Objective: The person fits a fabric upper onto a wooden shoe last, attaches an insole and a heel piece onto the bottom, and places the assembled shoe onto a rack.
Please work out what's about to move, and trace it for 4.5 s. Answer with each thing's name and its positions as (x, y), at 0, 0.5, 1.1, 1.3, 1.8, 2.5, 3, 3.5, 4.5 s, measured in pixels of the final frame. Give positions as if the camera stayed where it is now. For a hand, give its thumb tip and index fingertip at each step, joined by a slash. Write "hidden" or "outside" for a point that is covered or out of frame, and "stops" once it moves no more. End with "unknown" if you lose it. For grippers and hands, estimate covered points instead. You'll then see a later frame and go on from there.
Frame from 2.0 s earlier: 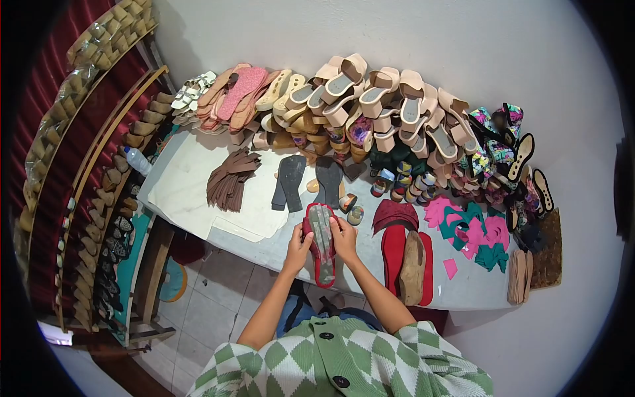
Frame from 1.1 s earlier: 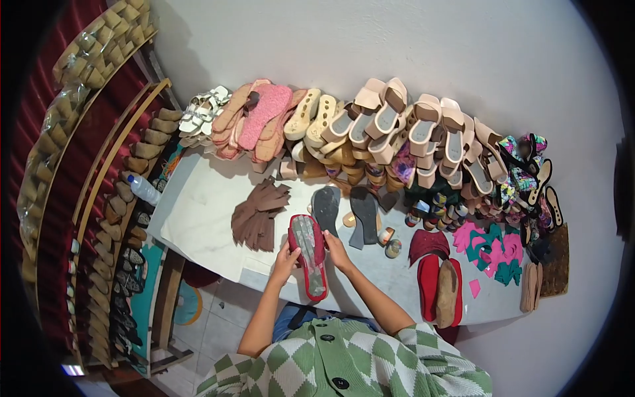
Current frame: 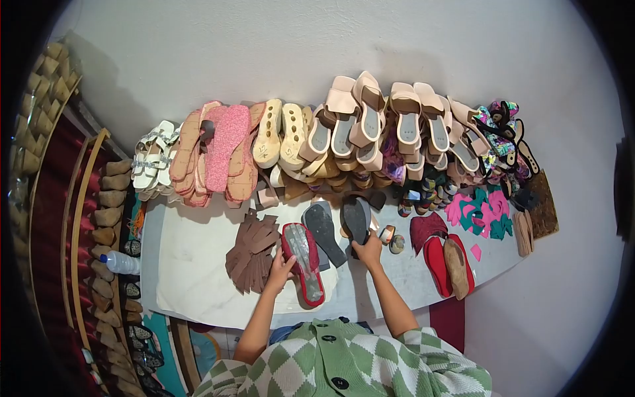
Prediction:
black sole piece: (357, 219) (359, 224) (351, 229) (351, 228) (351, 225) (349, 232) (349, 232) (348, 228) (327, 231)
right hand: (356, 242)/(370, 227) (362, 237)/(369, 229) (356, 253)/(364, 240) (359, 250)/(363, 240) (368, 242)/(366, 237) (372, 234)/(373, 221) (361, 243)/(368, 232) (350, 255)/(361, 240) (327, 259)/(338, 237)

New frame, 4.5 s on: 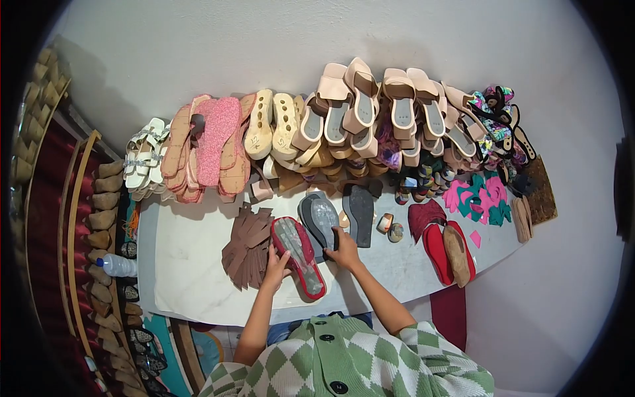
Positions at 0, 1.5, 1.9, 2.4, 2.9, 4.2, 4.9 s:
black sole piece: (323, 221) (300, 247) (324, 234) (311, 241) (317, 239) (347, 231) (347, 231)
dark grey sole piece: hidden (300, 210) (300, 210) (300, 210) (300, 210) (304, 227) (302, 228)
right hand: (325, 250)/(335, 228) (316, 274)/(320, 246) (336, 258)/(326, 252) (329, 260)/(320, 249) (329, 261)/(323, 251) (321, 251)/(324, 237) (308, 253)/(321, 235)

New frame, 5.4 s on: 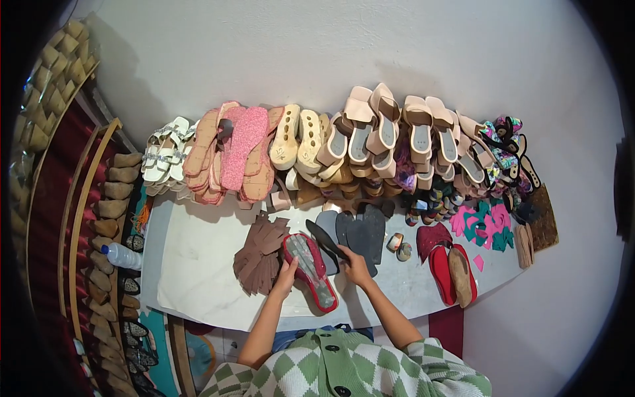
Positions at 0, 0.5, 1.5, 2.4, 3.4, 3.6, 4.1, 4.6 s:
dark grey sole piece: (325, 241) (332, 244) (315, 259) (310, 261) (309, 249) (306, 251) (309, 253) (315, 253)
left hand: (294, 256)/(295, 249) (288, 254)/(297, 250) (289, 248)/(290, 244) (293, 241)/(291, 237) (298, 234)/(292, 236) (306, 222)/(298, 234) stops
right hand: (345, 260)/(339, 245) (341, 273)/(344, 252) (325, 285)/(328, 261) (322, 286)/(324, 265) (322, 259)/(326, 255) (318, 261)/(319, 259) (320, 259)/(320, 262) (325, 254)/(325, 263)

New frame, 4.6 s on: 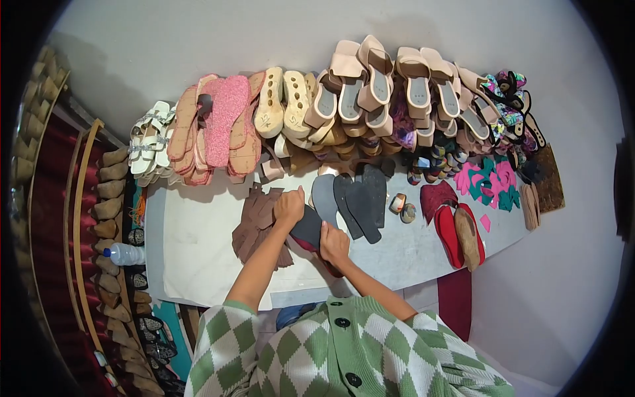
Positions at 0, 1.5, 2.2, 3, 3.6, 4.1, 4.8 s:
red shoe on wooden last: (307, 244) (417, 259) (416, 263) (424, 264) stops
dark grey sole piece: (309, 227) (415, 250) (411, 254) (422, 258) stops
left hand: (301, 189)/(296, 203) (391, 232)/(387, 243) (391, 241)/(387, 252) (420, 235)/(412, 247) (422, 238)/(413, 250) (411, 237)/(405, 250) (419, 237)/(410, 247)
right hand: (324, 223)/(325, 232) (439, 261)/(429, 242) (424, 233)/(423, 240) (428, 235)/(426, 241) (430, 238)/(430, 243) (446, 205)/(440, 206) (409, 225)/(411, 202)

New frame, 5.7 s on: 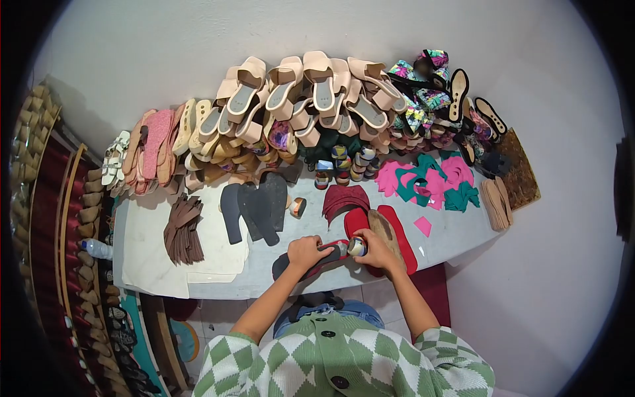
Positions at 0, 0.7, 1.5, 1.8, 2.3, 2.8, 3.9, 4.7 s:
patterned heel block: (357, 247) (350, 255) (346, 245) (342, 246) (339, 245) (340, 239) (340, 244) hidden
left hand: (332, 251)/(318, 246) (330, 247)/(316, 243) (329, 247)/(315, 247) (328, 246)/(315, 247) (328, 244)/(319, 242) (336, 250)/(328, 236) (338, 257)/(328, 242) (337, 254)/(327, 240)
right hand: (356, 258)/(357, 235) (348, 241)/(356, 248) (353, 228)/(353, 252) (345, 230)/(352, 244) (343, 229)/(351, 236) (348, 227)/(344, 229) (350, 234)/(347, 234) (338, 221)/(340, 230)

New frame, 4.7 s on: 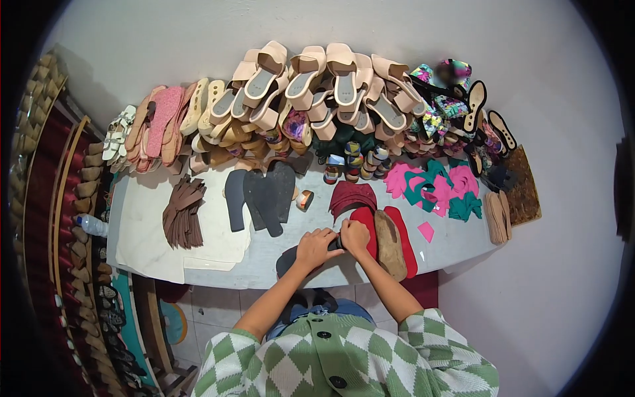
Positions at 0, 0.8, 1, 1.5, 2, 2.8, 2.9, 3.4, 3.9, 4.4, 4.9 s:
red shoe on wooden last: (317, 258) (319, 255) (320, 256) (320, 257) (320, 253) (318, 260) (317, 260) (309, 258) (303, 250) (303, 250) (304, 242)
dark grey sole piece: (316, 251) (317, 253) (317, 254) (318, 255) (319, 247) (314, 254) (312, 254) (305, 256) (297, 254) (297, 257) hidden
patterned heel block: hidden hidden hidden hidden hidden (349, 241) (346, 241) (342, 247) (334, 248) (336, 250) (332, 254)
left hand: (343, 253)/(334, 237) (333, 258)/(323, 241) (333, 257)/(324, 241) (334, 260)/(324, 243) (326, 256)/(312, 241) (292, 260)/(292, 259) (291, 259)/(292, 258) (286, 262)/(284, 256) (274, 254)/(274, 250) (277, 260)/(275, 252) (272, 255)/(277, 244)
right hand: (346, 218)/(347, 228) (347, 223)/(347, 229) (347, 224)/(347, 229) (347, 226)/(348, 231) (346, 220)/(346, 228) (345, 223)/(339, 228) (345, 235)/(340, 230) (342, 250)/(335, 235) (334, 251)/(330, 234) (334, 255)/(327, 235) (330, 255)/(328, 230)

